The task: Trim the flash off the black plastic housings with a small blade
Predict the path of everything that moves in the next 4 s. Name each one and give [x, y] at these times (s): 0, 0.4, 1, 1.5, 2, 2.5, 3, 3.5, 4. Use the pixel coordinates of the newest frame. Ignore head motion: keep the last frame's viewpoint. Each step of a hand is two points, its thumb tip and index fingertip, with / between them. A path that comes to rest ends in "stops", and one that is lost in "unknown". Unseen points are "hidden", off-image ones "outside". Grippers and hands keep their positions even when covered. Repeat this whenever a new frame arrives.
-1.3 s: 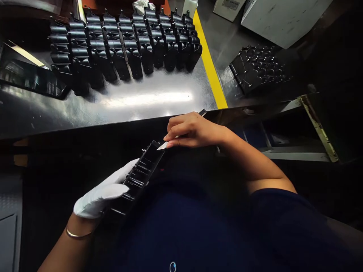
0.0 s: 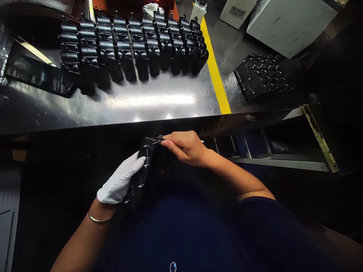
black plastic housing: [143, 172] [146, 161] [149, 163] [145, 165] [152, 176] [147, 176] [146, 171] [147, 171] [145, 149]
small trimming blade: [179, 142] [183, 143] [184, 148] [187, 147] [185, 155] [174, 155] [177, 151] [180, 158] [176, 149]
left hand: [147, 158]/[152, 152] [151, 169]/[140, 157] [155, 173]/[147, 158] [147, 171]/[142, 156] [147, 182]/[150, 168] [146, 180]/[148, 164] [147, 172]/[149, 170] [149, 177]/[149, 159] [138, 152]/[133, 144]
right hand: [164, 142]/[162, 144] [161, 166]/[174, 151] [163, 173]/[180, 158] [172, 152]/[179, 157] [169, 164]/[182, 165] [162, 193]/[170, 166] [158, 183]/[171, 161] [169, 187]/[179, 167] [162, 150]/[164, 150]

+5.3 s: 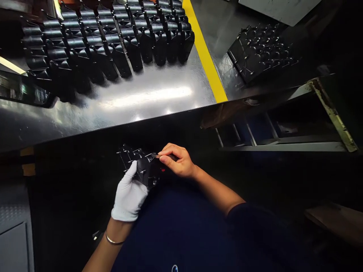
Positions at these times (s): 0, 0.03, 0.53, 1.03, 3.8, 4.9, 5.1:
black plastic housing: [141, 165] [141, 166] [129, 165] [135, 167] [128, 166] [150, 180] [131, 171]
small trimming blade: [166, 156] [166, 157] [167, 164] [169, 157] [164, 157] [174, 160] [166, 150]
left hand: [138, 164]/[142, 152] [138, 164]/[142, 151] [132, 174]/[134, 164] [137, 171]/[141, 160] [130, 171]/[128, 155] [138, 173]/[144, 161] [121, 168]/[123, 156]
right hand: [161, 159]/[159, 158] [160, 159]/[159, 158] [161, 167]/[162, 172] [155, 181]/[165, 165] [143, 184]/[161, 167] [167, 180]/[178, 176] [159, 154]/[157, 163]

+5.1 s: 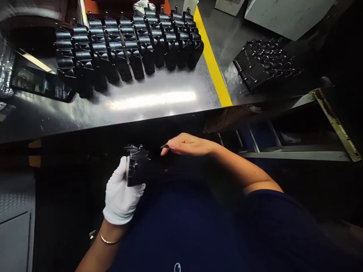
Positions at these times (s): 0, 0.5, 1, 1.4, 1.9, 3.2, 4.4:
black plastic housing: [137, 165] [131, 159] [141, 163] [135, 161] [133, 162] [117, 164] [119, 164]
small trimming blade: [173, 146] [165, 154] [167, 153] [175, 153] [173, 152] [167, 160] [174, 148]
left hand: [127, 163]/[131, 151] [132, 164]/[127, 153] [134, 164]/[131, 153] [134, 166]/[135, 151] [134, 167]/[136, 151] [136, 167]/[124, 152] [142, 164]/[139, 166]
right hand: [168, 148]/[163, 159] [150, 153]/[152, 160] [161, 156]/[155, 157] [161, 157]/[158, 158] [160, 153]/[156, 155] [157, 160]/[160, 170] [160, 148]/[161, 145]

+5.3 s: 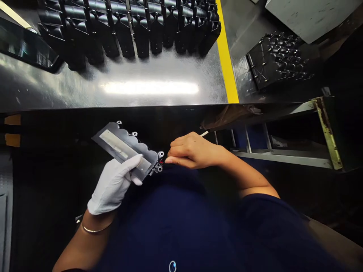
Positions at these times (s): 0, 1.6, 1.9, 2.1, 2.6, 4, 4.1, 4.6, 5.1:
black plastic housing: [127, 151] [135, 152] [153, 156] [152, 149] [149, 175] [152, 171] [151, 169] [150, 168] [151, 171]
small trimming blade: [185, 148] [181, 148] [180, 158] [175, 151] [174, 156] [170, 155] stops
right hand: [165, 163]/[175, 163] [166, 175]/[166, 162] [161, 174]/[152, 151] [158, 161]/[156, 141] [163, 160]/[160, 161] [162, 156]/[167, 165] [162, 158]/[169, 167] [165, 157]/[170, 166] [164, 160]/[172, 168]

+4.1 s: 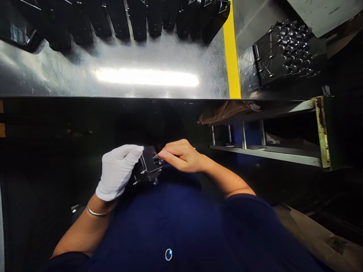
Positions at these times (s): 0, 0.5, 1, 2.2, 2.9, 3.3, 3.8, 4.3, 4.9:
black plastic housing: [147, 165] [146, 165] [148, 167] [148, 171] [147, 161] [147, 161] [144, 159] [143, 160] [146, 158]
small trimming blade: [171, 153] [169, 152] [169, 154] [171, 156] [176, 147] [172, 154] [176, 142] [170, 148] [178, 153]
left hand: [143, 148]/[143, 152] [142, 147]/[141, 150] [145, 149]/[144, 152] [146, 154]/[146, 157] [141, 141]/[140, 154] [141, 138]/[141, 153] [137, 132]/[142, 147] [136, 134]/[142, 148] [139, 140]/[138, 150]
right hand: [159, 154]/[166, 164] [163, 154]/[167, 163] [162, 157]/[169, 165] [165, 181]/[167, 169] [154, 166]/[170, 156] [161, 168]/[173, 167] [159, 144]/[161, 145] [158, 153]/[162, 158] [163, 161]/[174, 167]

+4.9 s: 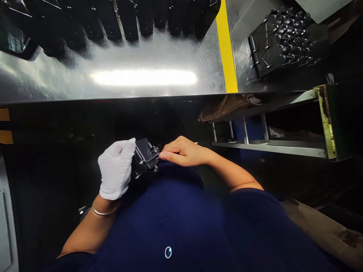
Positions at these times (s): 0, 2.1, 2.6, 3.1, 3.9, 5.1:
black plastic housing: [144, 157] [175, 42] [144, 46] stops
small trimming blade: [175, 150] [226, 50] [200, 39] [277, 82] [202, 93] [211, 105]
black plastic housing: [260, 50] [260, 50] [260, 50] [251, 66] [165, 119] [166, 118]
left hand: [135, 139]/[135, 149] [146, 128]/[144, 128] unknown
right hand: [160, 159]/[172, 164] [180, 55]/[186, 51] [160, 12]/[170, 11] [269, 66]/[272, 65] [199, 92]/[195, 97] [188, 102]/[191, 108]

